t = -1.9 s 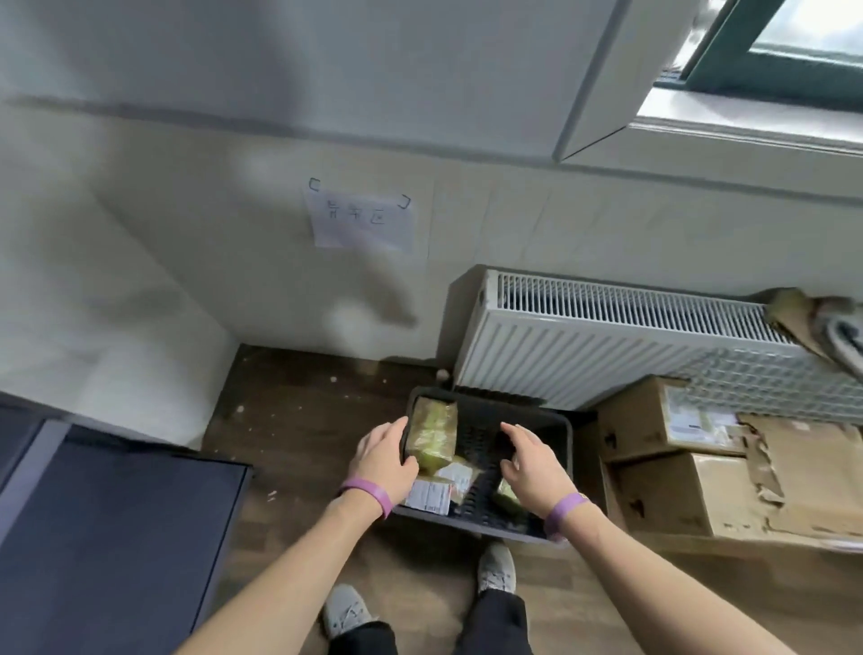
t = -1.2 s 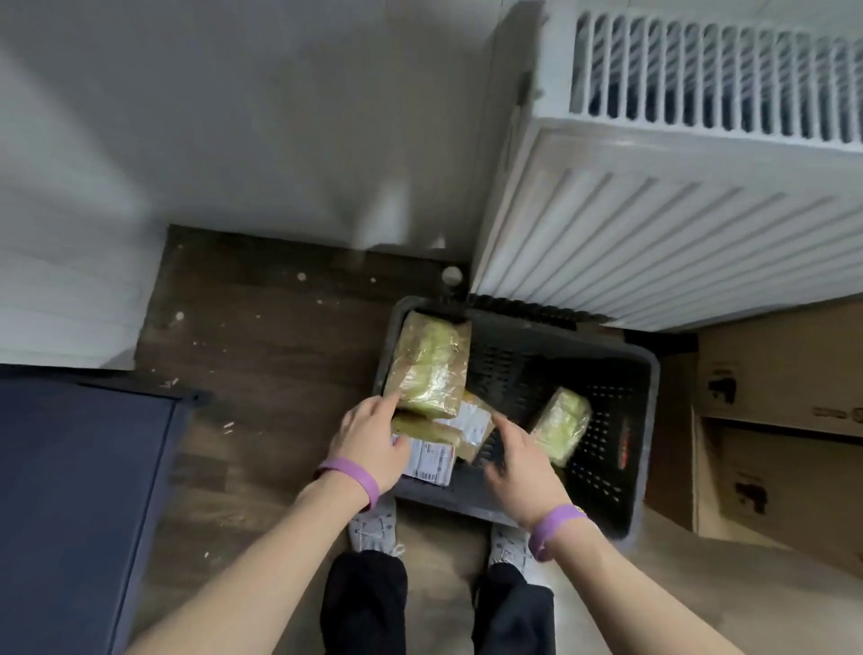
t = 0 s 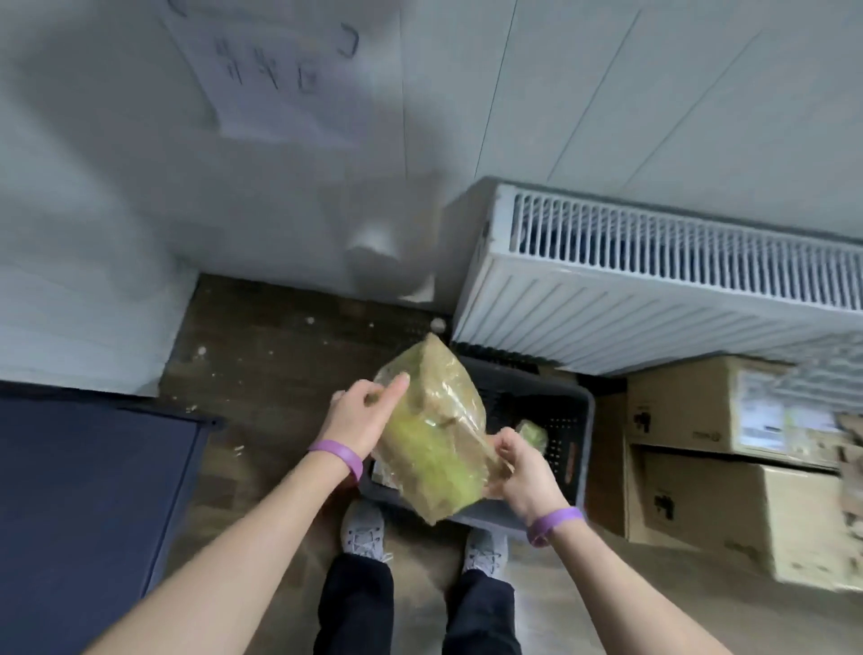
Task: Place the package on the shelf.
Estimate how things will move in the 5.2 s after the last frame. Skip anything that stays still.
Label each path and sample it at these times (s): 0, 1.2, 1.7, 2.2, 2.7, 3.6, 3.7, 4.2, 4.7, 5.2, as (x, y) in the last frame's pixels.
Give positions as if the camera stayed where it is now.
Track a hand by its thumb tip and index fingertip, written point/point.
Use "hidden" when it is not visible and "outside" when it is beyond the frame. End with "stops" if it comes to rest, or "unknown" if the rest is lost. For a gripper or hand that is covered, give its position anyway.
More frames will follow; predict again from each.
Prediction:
yellow-green tape-wrapped package: (434, 429) (539, 378) (568, 286) outside outside hidden hidden hidden hidden hidden
right hand: (494, 493)/(489, 465) (776, 163)/(842, 7) outside unknown

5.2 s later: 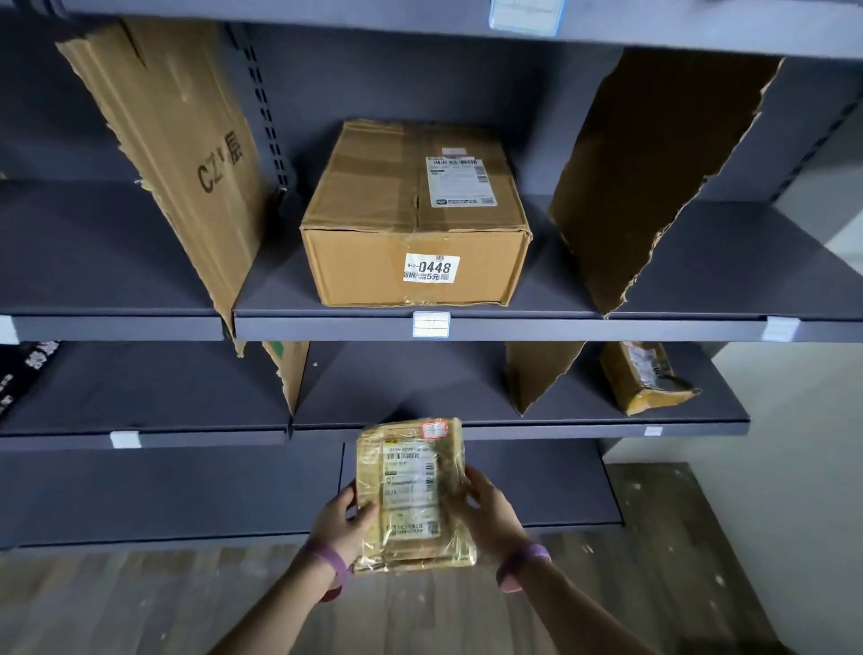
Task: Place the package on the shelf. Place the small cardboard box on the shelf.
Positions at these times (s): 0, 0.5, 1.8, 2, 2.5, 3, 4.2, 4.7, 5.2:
yellow-green tape-wrapped package: (411, 493) (410, 510) (408, 383) (406, 382) (404, 375) (404, 375) hidden hidden hidden
left hand: (380, 501)/(380, 490) (379, 512)/(374, 506) (379, 399)/(378, 372) (378, 400)/(372, 375) (368, 427)/(374, 388) (389, 423)/(393, 384) outside outside outside
right hand: (441, 493)/(446, 467) (433, 510)/(430, 501) (438, 392)/(440, 367) (436, 388)/(442, 364) (448, 422)/(435, 380) (463, 434)/(461, 389) outside outside outside

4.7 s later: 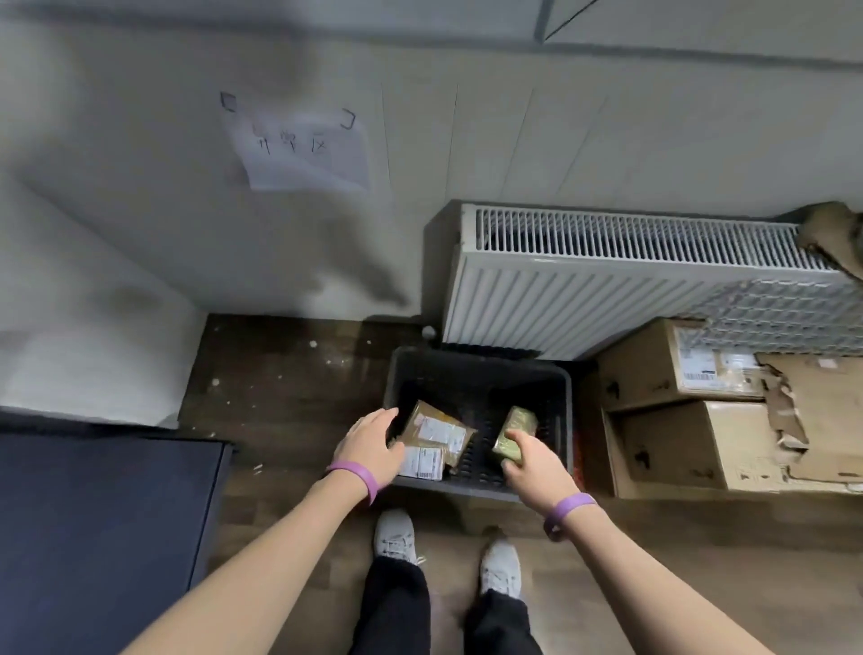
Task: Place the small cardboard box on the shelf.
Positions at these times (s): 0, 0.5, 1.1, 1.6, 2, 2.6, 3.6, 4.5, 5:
small cardboard box with barcode label: (421, 461) (421, 461) (434, 447) (463, 372) (446, 319) (417, 236) (209, 312) hidden hidden
left hand: (398, 439)/(394, 405) (411, 447)/(412, 427) (416, 442)/(422, 427) (429, 425)/(419, 343) (427, 379)/(389, 305) (422, 310)/(384, 240) (253, 422)/(195, 373) unknown
right hand: (508, 464)/(506, 434) (450, 458)/(450, 441) (447, 448)/(444, 433) (501, 362)/(486, 343) (512, 310)/(517, 285) (457, 278)/(437, 209) (319, 397)/(269, 292) unknown

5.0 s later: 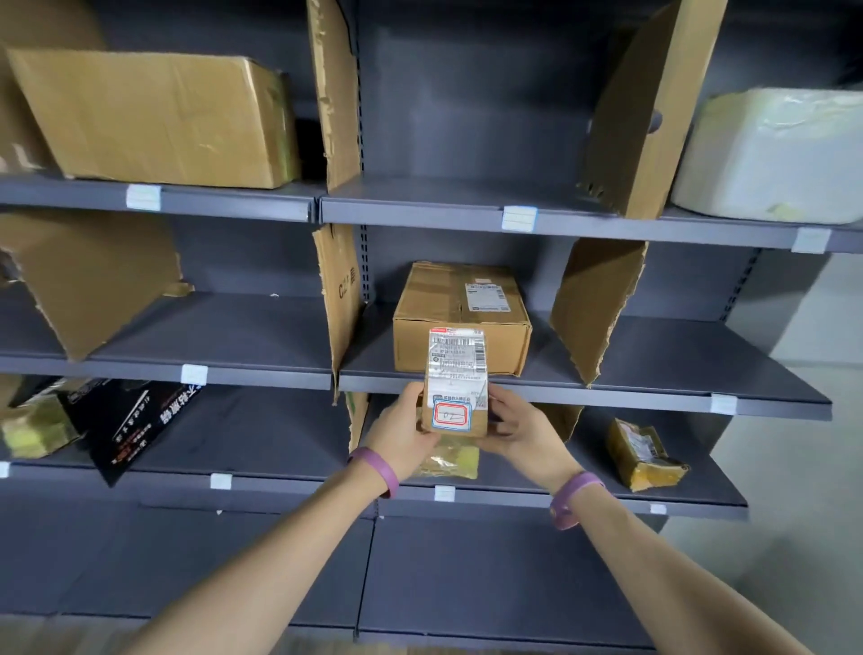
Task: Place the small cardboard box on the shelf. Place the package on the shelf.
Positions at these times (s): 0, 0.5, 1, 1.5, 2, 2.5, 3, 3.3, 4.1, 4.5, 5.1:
small cardboard box with barcode label: (456, 382) (490, 316) (501, 275) (494, 118) (482, 161) (480, 157) (480, 157) (480, 157) hidden hidden hidden
left hand: (441, 428)/(439, 392) (476, 367)/(474, 328) (483, 330)/(478, 284) (471, 177)/(467, 126) (468, 156)/(463, 142) (452, 210)/(464, 181) (457, 204)/(463, 182) (527, 267)/(537, 243) outside outside outside
right hand: (469, 442)/(474, 384) (510, 384)/(511, 323) (523, 345)/(528, 278) (516, 177)/(519, 114) (506, 159)/(503, 128) (506, 217)/(499, 183) (496, 210)/(496, 177) (575, 290)/(572, 260) outside outside outside

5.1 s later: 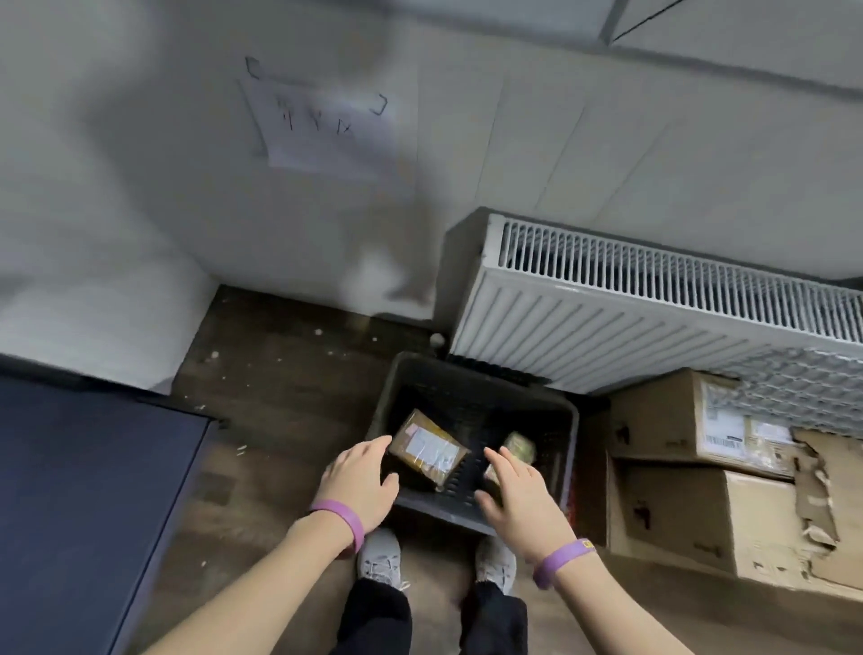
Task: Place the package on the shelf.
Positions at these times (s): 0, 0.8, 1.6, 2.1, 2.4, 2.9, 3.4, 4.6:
brown package with orange tape and white label: (429, 448) (429, 444) (473, 420) (516, 400) (443, 244) outside hidden hidden
left hand: (395, 464)/(390, 426) (408, 454)/(397, 429) (413, 398)/(385, 380) (509, 370)/(447, 268) (413, 219)/(317, 136) outside unknown
right hand: (476, 487)/(486, 442) (445, 457)/(466, 438) (513, 387)/(503, 358) (543, 243)/(489, 206) (562, 221)/(592, 67) outside unknown

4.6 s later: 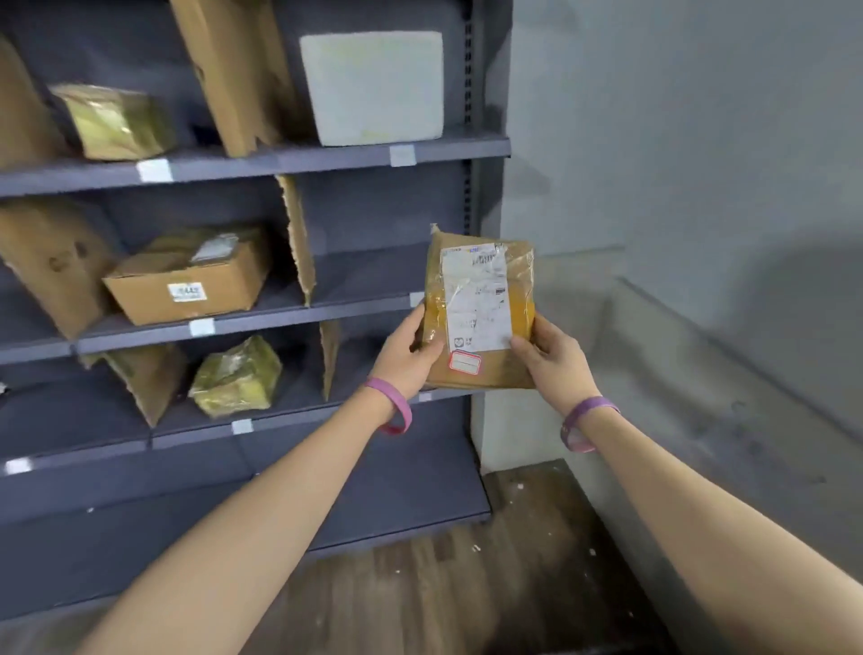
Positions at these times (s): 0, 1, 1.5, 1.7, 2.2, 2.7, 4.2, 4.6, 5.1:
brown package with orange tape and white label: (479, 309) outside outside outside outside outside outside outside outside
left hand: (443, 336)/(447, 303) outside outside outside outside outside outside outside outside
right hand: (511, 333)/(506, 323) outside outside outside outside outside outside outside outside

